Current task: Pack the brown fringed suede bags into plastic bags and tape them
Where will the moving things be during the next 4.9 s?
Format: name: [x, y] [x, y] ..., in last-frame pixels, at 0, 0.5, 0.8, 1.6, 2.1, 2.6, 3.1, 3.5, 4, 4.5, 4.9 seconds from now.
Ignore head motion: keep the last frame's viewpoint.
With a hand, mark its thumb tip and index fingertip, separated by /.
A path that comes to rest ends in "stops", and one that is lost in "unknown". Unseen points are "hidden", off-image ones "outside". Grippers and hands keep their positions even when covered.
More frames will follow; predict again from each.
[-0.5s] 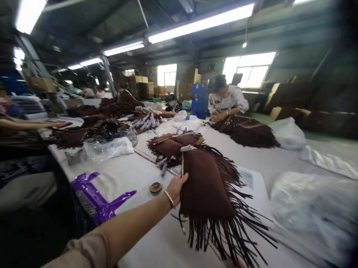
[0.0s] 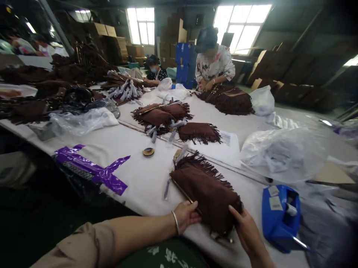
left hand: [199, 201]/[200, 204] [165, 199]/[166, 200] [173, 205]/[175, 207] [148, 187]/[149, 183] [143, 187]/[147, 184] [175, 214]/[177, 222] [168, 199]/[171, 206] [160, 177]/[165, 171] [142, 190]/[143, 189] [151, 208]/[149, 217] [178, 217]/[179, 224]
right hand: [232, 207]/[231, 197] [189, 215]/[190, 198] [178, 212]/[179, 194] [169, 183]/[171, 176] [175, 197]/[177, 181] [183, 205]/[180, 195] [183, 201]/[186, 184] [179, 208]/[174, 190] [177, 205]/[175, 188] [172, 180]/[171, 181] [186, 210]/[183, 192]

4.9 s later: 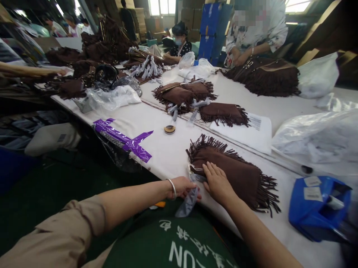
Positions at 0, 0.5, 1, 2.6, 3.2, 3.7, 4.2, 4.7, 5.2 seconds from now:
brown fringed suede bag with tag: [230, 175] [233, 173] [228, 170] [226, 163] [233, 168] [230, 169] [235, 175] [222, 169] [220, 178]
left hand: [200, 184]/[200, 191] [186, 177]/[188, 183] [184, 162]/[187, 170] [194, 138]/[198, 136] [226, 170]/[229, 159] [242, 191]/[255, 189] [234, 198]/[256, 201] [252, 216]/[251, 219] [200, 135]/[197, 143]
right hand: [206, 182]/[204, 166] [200, 189]/[201, 167] [208, 174]/[201, 162] [205, 171]/[196, 165] [238, 188]/[241, 174] [286, 221]/[258, 207] [312, 202]/[277, 179] [238, 175]/[245, 165] [283, 181]/[262, 181]

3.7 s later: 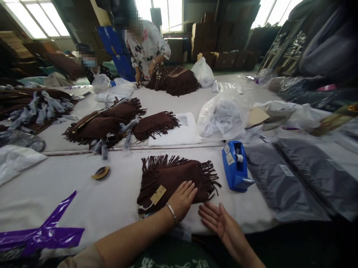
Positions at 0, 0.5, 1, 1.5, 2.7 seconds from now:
brown fringed suede bag with tag: [173, 185] [176, 190] [165, 192] [173, 196] [167, 189]
left hand: [190, 200]/[198, 189] [184, 216]/[199, 203] [197, 228]/[199, 231] [131, 170]/[136, 176] [161, 203]/[170, 184]
right hand: [222, 204]/[205, 204] [227, 175]/[206, 169] [179, 188]/[182, 173] [210, 167]/[202, 175] [179, 206]/[169, 197]

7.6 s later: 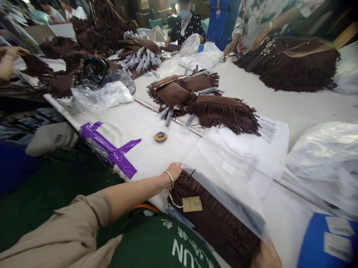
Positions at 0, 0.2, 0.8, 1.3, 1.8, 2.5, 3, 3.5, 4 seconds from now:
brown fringed suede bag with tag: [215, 222] [215, 221] [213, 218] [205, 232] [209, 213] [213, 188] [213, 181] [212, 175] [212, 175]
frosted plastic bag with printed text: [229, 179] [224, 184] [216, 194] [206, 223] [211, 206] [212, 194] [206, 198] [209, 210] [204, 196]
left hand: [186, 166]/[188, 172] [184, 172]/[186, 176] [171, 186]/[176, 188] [155, 216]/[161, 214] [167, 211]/[168, 211] [235, 251]/[246, 257] unknown

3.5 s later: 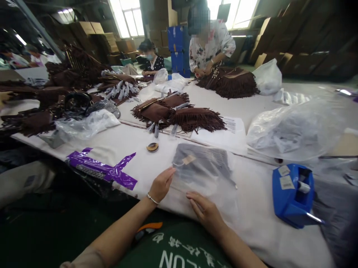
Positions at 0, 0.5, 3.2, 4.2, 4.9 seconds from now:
brown fringed suede bag with tag: [202, 165] [202, 165] hidden [208, 161] [208, 161]
frosted plastic bag with printed text: [204, 182] [198, 175] [208, 177] [203, 175] [207, 175]
left hand: [173, 178]/[178, 171] [167, 178]/[171, 168] unknown
right hand: [193, 205]/[187, 197] [185, 192]/[176, 183] [242, 212]/[240, 200] [241, 218]/[233, 201] [252, 213]/[236, 193]

